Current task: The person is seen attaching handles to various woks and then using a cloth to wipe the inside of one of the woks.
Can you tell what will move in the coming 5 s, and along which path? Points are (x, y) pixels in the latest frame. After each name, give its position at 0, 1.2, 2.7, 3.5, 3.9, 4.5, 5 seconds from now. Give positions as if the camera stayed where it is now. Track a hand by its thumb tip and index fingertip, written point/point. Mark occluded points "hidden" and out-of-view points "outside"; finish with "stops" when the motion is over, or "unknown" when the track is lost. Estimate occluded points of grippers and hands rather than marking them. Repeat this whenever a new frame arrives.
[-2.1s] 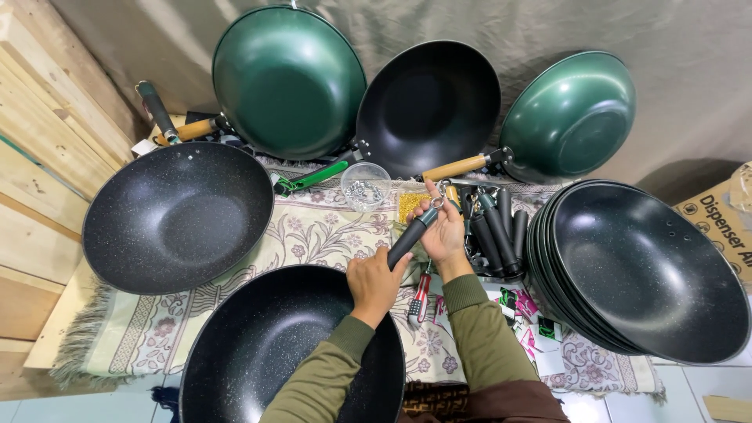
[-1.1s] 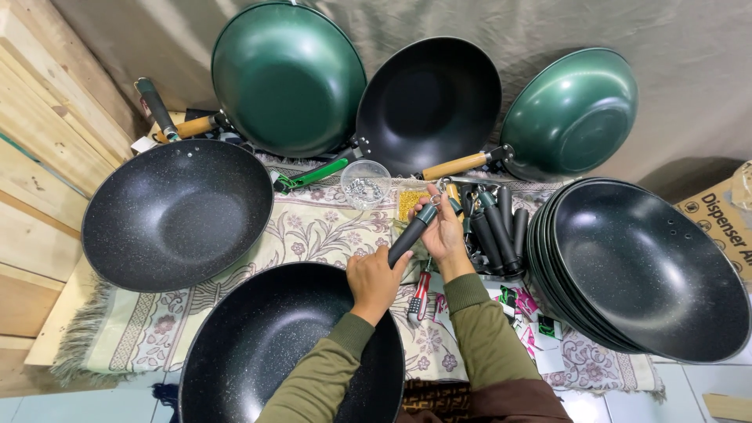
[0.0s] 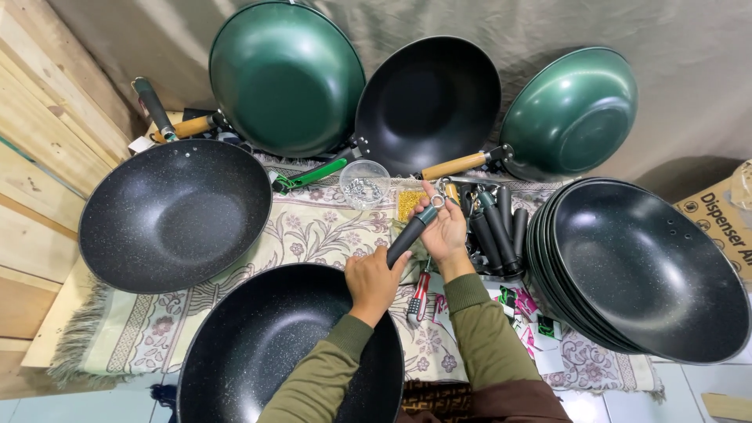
black wok handle with green cap: (409, 235) (409, 236) (410, 233) (419, 217) stops
left hand: (410, 254)/(387, 260) (410, 255)/(387, 262) (409, 249)/(388, 255) (422, 231)/(417, 205) stops
right hand: (450, 197)/(427, 182) (432, 196)/(432, 180) (435, 199)/(429, 188) (439, 194)/(437, 175) (439, 198)/(435, 180) (435, 190)/(439, 199) (431, 190)/(444, 198)

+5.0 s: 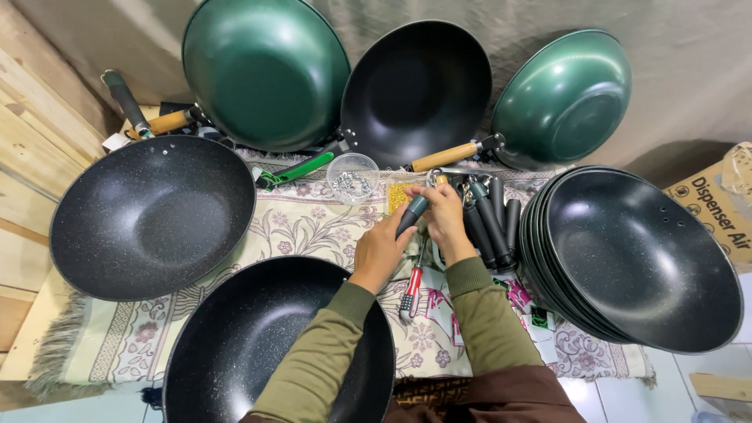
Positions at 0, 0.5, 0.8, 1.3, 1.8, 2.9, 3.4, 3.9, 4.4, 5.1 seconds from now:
black wok handle with green cap: (409, 216) (402, 227) (397, 231) stops
left hand: (414, 229)/(405, 204) (398, 251)/(382, 229) (390, 257)/(373, 259) (390, 256)/(373, 258) (390, 256)/(372, 257) (391, 254)/(374, 260) (391, 254)/(371, 267) stops
right hand: (421, 185)/(435, 193) (448, 181)/(435, 196) (441, 184)/(430, 193) (439, 183)/(424, 180) (433, 182)/(419, 181) (427, 180)/(414, 174) (424, 182)/(417, 186) (419, 187)/(422, 176) (436, 186)/(416, 173) (421, 184)/(418, 181)

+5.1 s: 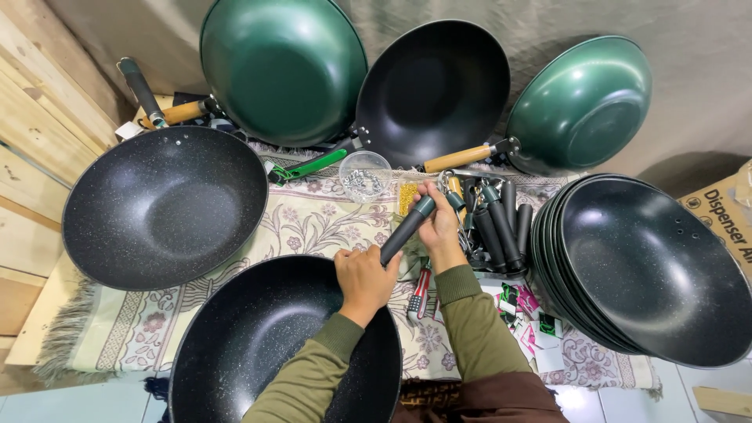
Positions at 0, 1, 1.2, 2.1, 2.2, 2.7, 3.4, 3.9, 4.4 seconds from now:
right hand: (433, 185)/(429, 181) (449, 188)/(431, 182) (448, 187)/(433, 186) (446, 185)/(426, 173) (445, 184)/(426, 176) (432, 186)/(430, 173) (437, 185)/(429, 182) (444, 188)/(424, 172) (431, 188)/(430, 179)

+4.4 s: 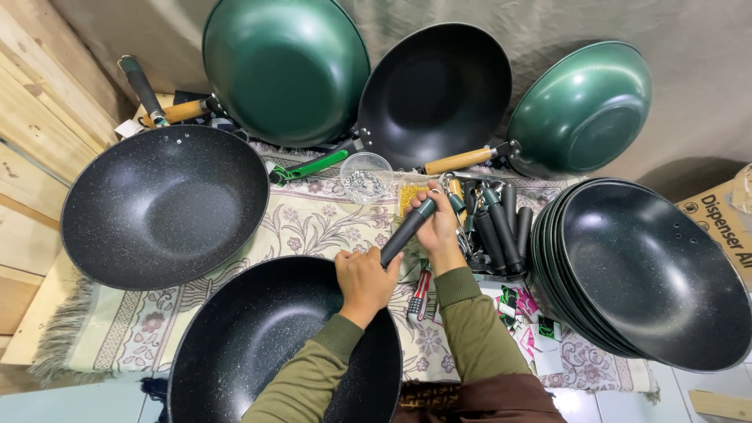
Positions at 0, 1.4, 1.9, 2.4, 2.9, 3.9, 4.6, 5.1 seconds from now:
right hand: (433, 191)/(432, 182) (446, 193)/(429, 178) (436, 190)/(428, 182) (444, 193)/(426, 176) (450, 193)/(431, 182) (435, 192)/(430, 181) (446, 191)/(428, 180) (445, 194)/(425, 175)

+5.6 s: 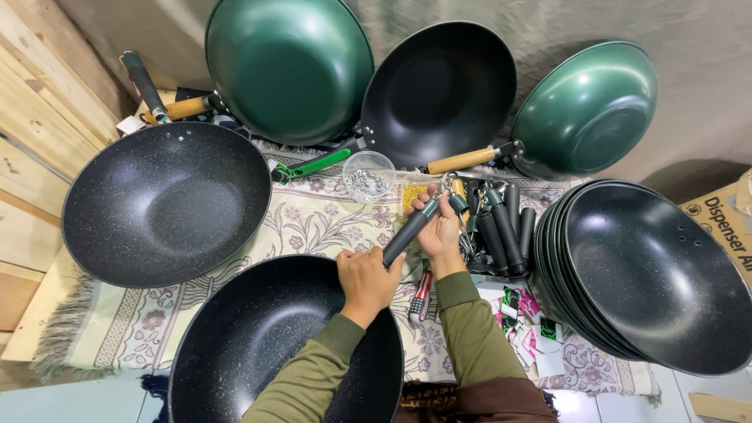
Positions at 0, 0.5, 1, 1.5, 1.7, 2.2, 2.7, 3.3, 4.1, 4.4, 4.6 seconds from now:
black wok handle with green cap: (409, 230) (409, 230) (408, 231) (409, 233) (409, 232) (409, 232) (410, 233) (412, 235) (414, 237) (414, 238) (423, 240)
metal hanging ring screw: (439, 196) (438, 196) (438, 197) (438, 198) (439, 198) (441, 197) (441, 198) (442, 199) (443, 201) (444, 203) (455, 206)
right hand: (448, 191)/(432, 182) (444, 189)/(433, 189) (432, 187)/(435, 197) (452, 191)/(431, 179) (451, 193)/(431, 180) (455, 194)/(439, 192) (454, 193)/(437, 194) (456, 193)/(436, 195) (457, 193)/(435, 196) (451, 190)/(431, 196) (443, 196)/(442, 207)

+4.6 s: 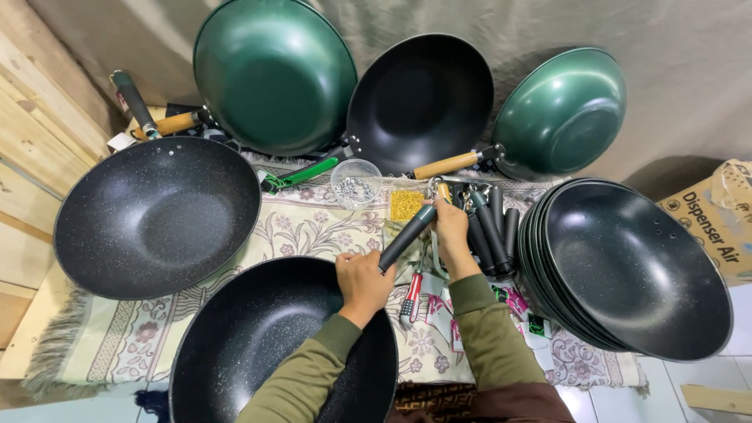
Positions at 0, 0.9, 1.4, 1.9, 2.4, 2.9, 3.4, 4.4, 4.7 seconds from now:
black speckled wok: (283, 349) (315, 368) stops
black wok handle with green cap: (407, 235) (530, 303) stops
metal hanging ring screw: (436, 202) (509, 253) stops
pink and white paper tag: hidden (502, 385) (502, 385) (502, 385) (502, 385) (502, 385) (502, 385) (487, 356) (490, 355)
left hand: (396, 263)/(380, 266) (403, 239)/(399, 238) (398, 238)/(395, 238) (422, 235)/(420, 229) (443, 247)/(439, 244) (466, 275)/(462, 277) (465, 279)/(461, 284) (455, 327)/(455, 322) (459, 323)/(457, 321)
right hand: (429, 197)/(429, 208) (414, 230)/(414, 234) (412, 229)/(414, 234) (434, 229)/(433, 227) (470, 248)/(469, 248) (469, 274)/(461, 258) (470, 284)/(469, 278) (471, 345)/(472, 329) (471, 341)/(474, 329)

